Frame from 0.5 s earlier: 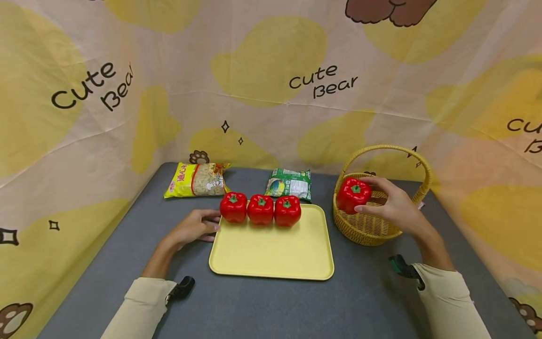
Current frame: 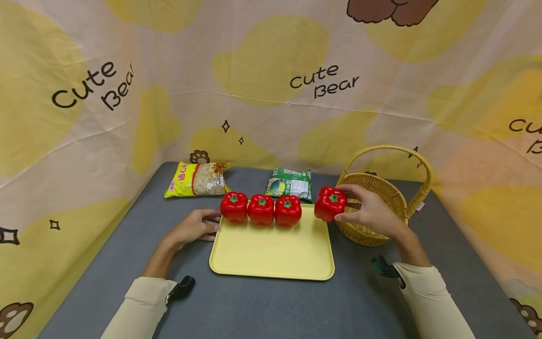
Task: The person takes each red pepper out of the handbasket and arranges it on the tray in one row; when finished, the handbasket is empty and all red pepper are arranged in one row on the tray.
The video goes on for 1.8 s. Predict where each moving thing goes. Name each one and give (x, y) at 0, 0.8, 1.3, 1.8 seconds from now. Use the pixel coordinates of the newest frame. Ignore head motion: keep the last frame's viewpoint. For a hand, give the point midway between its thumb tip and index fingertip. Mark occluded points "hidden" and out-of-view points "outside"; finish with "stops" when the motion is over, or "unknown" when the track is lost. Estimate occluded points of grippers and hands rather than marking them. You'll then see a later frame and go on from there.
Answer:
red bell pepper: (330, 204) (317, 211) stops
right hand: (333, 204) (318, 210) stops

